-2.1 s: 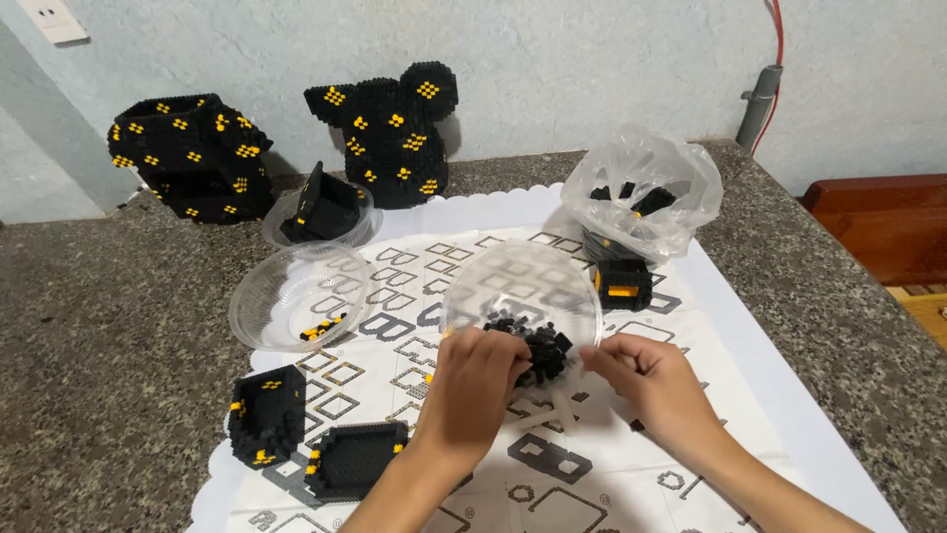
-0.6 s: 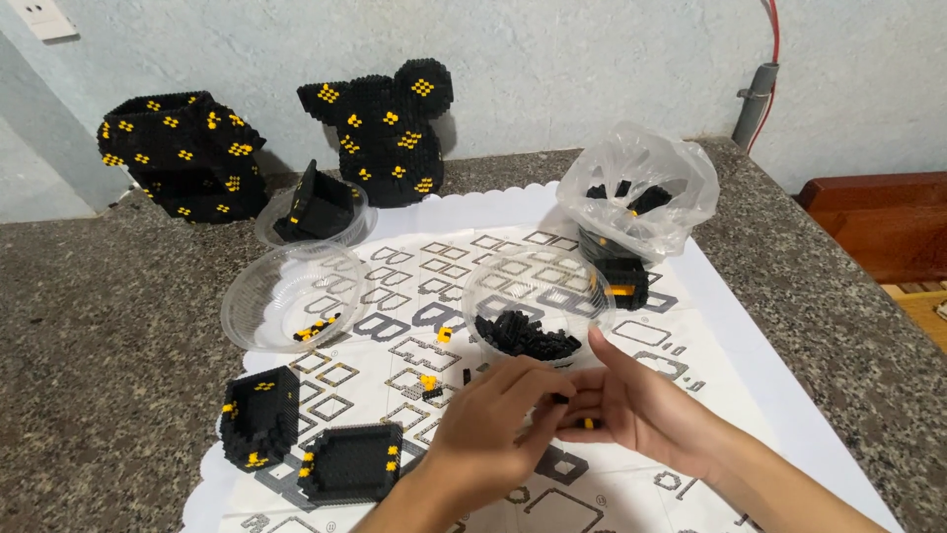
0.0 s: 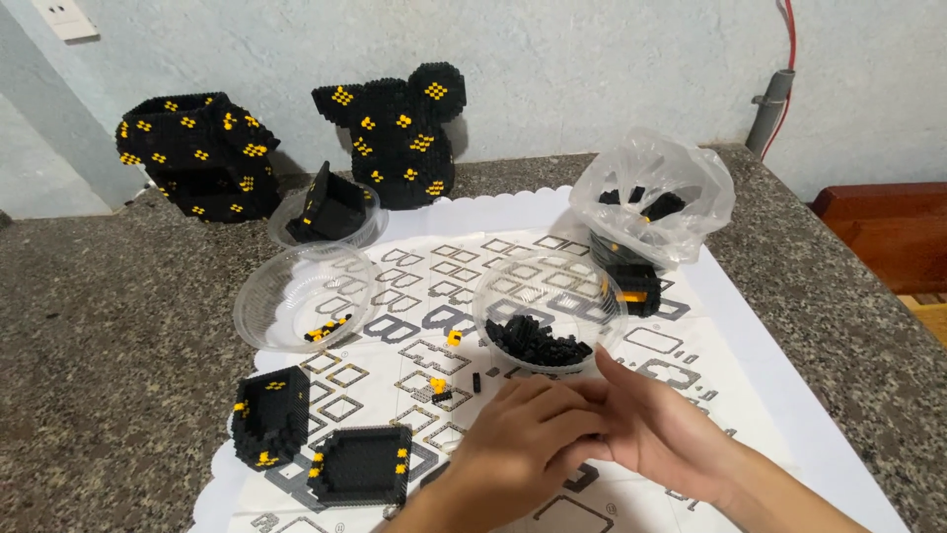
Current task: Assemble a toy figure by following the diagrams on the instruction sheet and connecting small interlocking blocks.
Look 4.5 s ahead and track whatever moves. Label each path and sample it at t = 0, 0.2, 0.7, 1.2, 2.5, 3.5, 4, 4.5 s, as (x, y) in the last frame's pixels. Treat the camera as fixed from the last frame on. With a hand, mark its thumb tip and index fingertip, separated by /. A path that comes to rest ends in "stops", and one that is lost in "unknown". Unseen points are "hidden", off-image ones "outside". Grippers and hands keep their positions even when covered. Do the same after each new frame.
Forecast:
small black and yellow block assembly: (581, 413) (575, 408) (561, 396) (562, 402) (559, 400) (559, 388) (564, 389) (565, 393)
left hand: (595, 432)/(605, 425) (591, 434)/(606, 424) (554, 401)/(558, 388) (563, 411)/(569, 392) (564, 409)/(564, 403) (562, 399)/(560, 385) (562, 401)/(555, 388) (563, 406)/(555, 395)
right hand: (599, 347)/(536, 399) (604, 348)/(537, 386) (579, 406)/(545, 386) (576, 416)/(551, 396) (578, 393)/(560, 389) (581, 391)/(561, 380) stops

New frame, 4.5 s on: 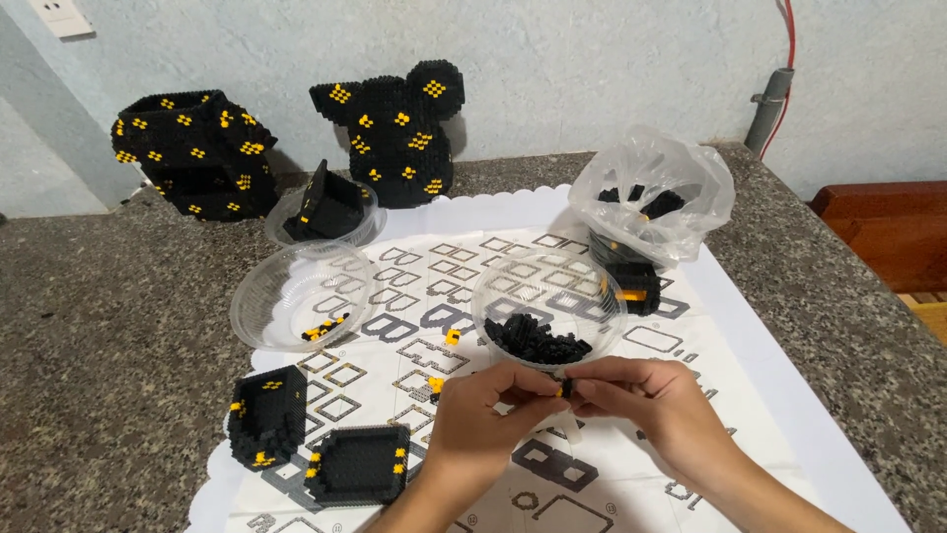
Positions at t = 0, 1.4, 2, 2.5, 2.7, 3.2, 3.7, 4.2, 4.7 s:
left hand: (562, 402)/(554, 392) (560, 403)/(552, 396) (561, 404)/(553, 397) (559, 403)/(553, 399) (558, 402)/(552, 397) (549, 388)/(558, 381) (563, 398)/(557, 373) (553, 382)/(558, 353) (549, 378)/(558, 351)

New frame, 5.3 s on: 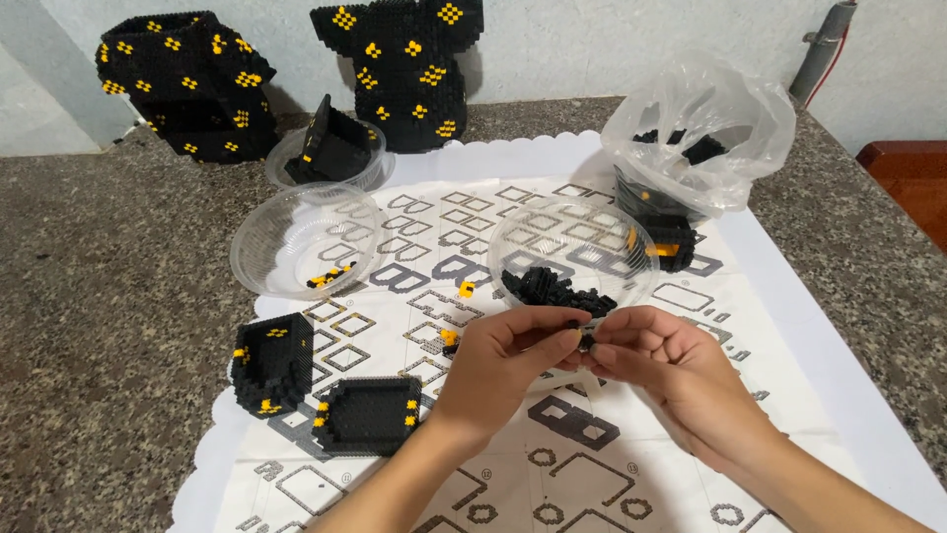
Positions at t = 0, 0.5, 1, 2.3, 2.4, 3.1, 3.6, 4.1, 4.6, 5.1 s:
small black and yellow block assembly: (586, 342) (585, 343) (584, 343) (587, 346) (589, 348) (588, 367) (576, 376) (573, 379) stops
small white plastic hammer tool: (580, 378) (580, 378) (580, 378) (580, 378) (580, 378) (570, 379) (581, 359) (582, 357) (578, 360) (566, 352)
left hand: (574, 338)/(585, 316) (572, 337)/(586, 321) (573, 339)/(585, 320) (578, 343)/(584, 324) (582, 347)/(589, 330) (552, 396)/(535, 365) (548, 362)/(560, 375) (560, 360)/(567, 364) (554, 358)/(557, 373) (541, 354)/(539, 375)
right hand: (600, 356)/(592, 330) (599, 359)/(593, 333) (601, 354)/(594, 331) (598, 358)/(594, 333) (594, 361)/(590, 336) (595, 382)/(592, 364) (591, 380)/(571, 373) (603, 374)/(581, 356) (597, 378)/(575, 359) (592, 382)/(577, 359)

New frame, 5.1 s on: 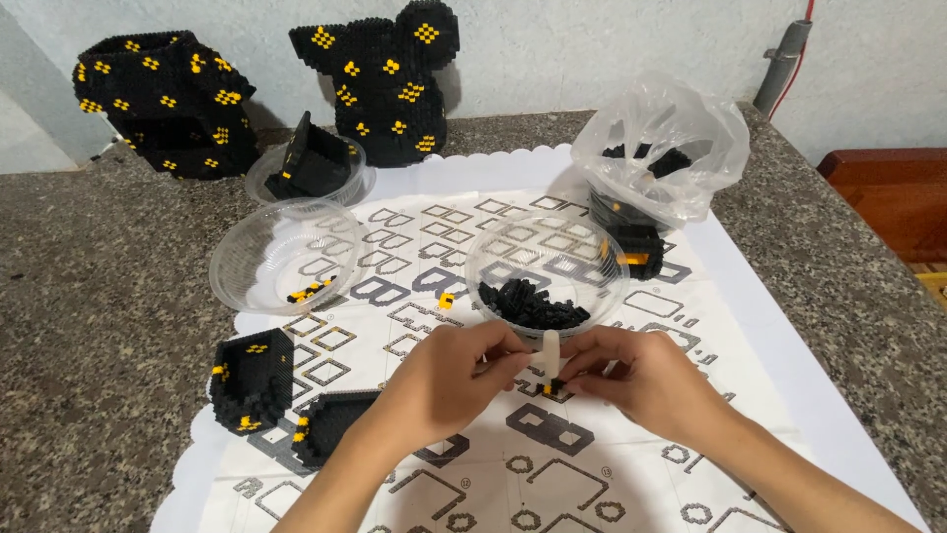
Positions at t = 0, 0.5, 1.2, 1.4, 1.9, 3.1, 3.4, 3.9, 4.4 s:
small black and yellow block assembly: (550, 388) (550, 390) (555, 394) (558, 371) (567, 361) (566, 365) (565, 370) (550, 380) (545, 368)
small white plastic hammer tool: (545, 357) (547, 361) hidden hidden hidden (462, 369) stops
left hand: (520, 359)/(519, 380) (519, 366)/(523, 378) (556, 409)/(542, 386) (550, 375)/(545, 373) (538, 362)/(551, 363) (566, 373)/(564, 383) (565, 381)/(562, 391) (549, 386)/(543, 390) (547, 372)/(546, 361)
right hand: (572, 385)/(558, 363) (574, 382)/(557, 366) (572, 386)/(562, 368) (579, 372)/(569, 352) (583, 377)/(582, 357) (580, 368)/(579, 353) (575, 372)/(575, 359) (568, 382)/(556, 368) (589, 345)/(578, 329)

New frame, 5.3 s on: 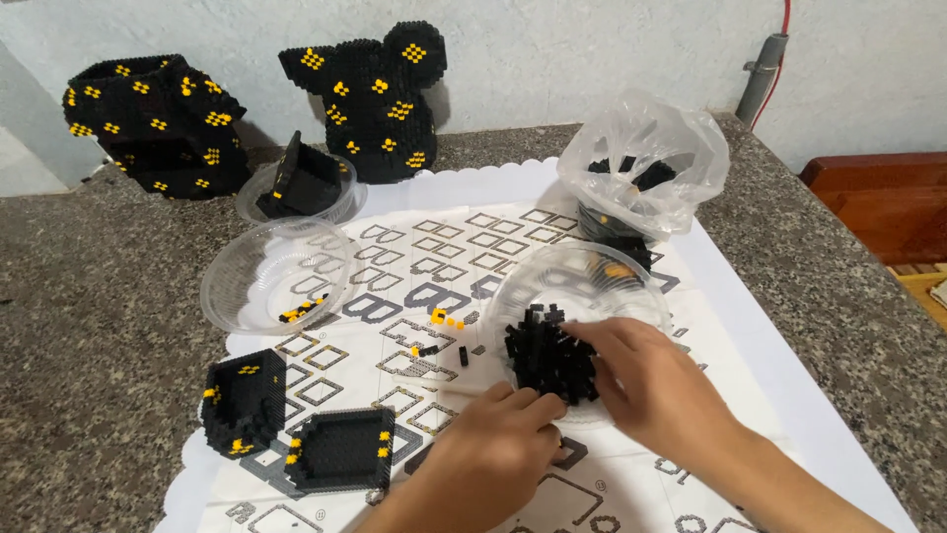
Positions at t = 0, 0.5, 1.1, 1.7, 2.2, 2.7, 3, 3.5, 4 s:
small black and yellow block assembly: (552, 422) (560, 442) stops
right hand: (603, 366)/(568, 325) (603, 358)/(567, 318) (599, 366)/(570, 315) (595, 367)/(575, 313) (604, 361)/(576, 307) (590, 356)/(576, 310) (574, 376)/(562, 323) (584, 372)/(559, 320) (592, 360)/(586, 301)

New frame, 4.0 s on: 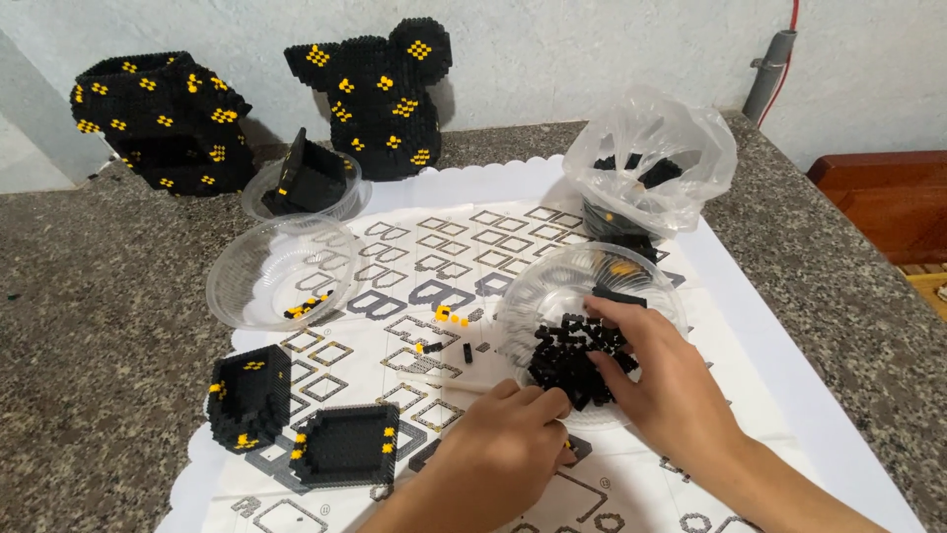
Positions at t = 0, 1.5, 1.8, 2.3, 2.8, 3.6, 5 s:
clear plastic bowl of black blocks: (592, 329) (583, 309) (579, 281) (574, 285) (557, 278) (550, 286) (550, 286)
small black and yellow block assembly: (568, 443) (565, 404) (542, 383) (543, 383) (536, 376) (549, 392) (565, 382)
left hand: (566, 444)/(544, 453) (569, 410)/(561, 397) (547, 390)/(530, 402) (542, 387)/(540, 372) (534, 382)/(534, 368) (543, 403)/(542, 400) (554, 378)/(555, 357)
right hand: (597, 358)/(591, 299) (592, 354)/(589, 323) (578, 384)/(579, 340) (558, 417)/(556, 398) (591, 391)/(568, 390) (564, 407)/(557, 370) (568, 404)/(562, 346)

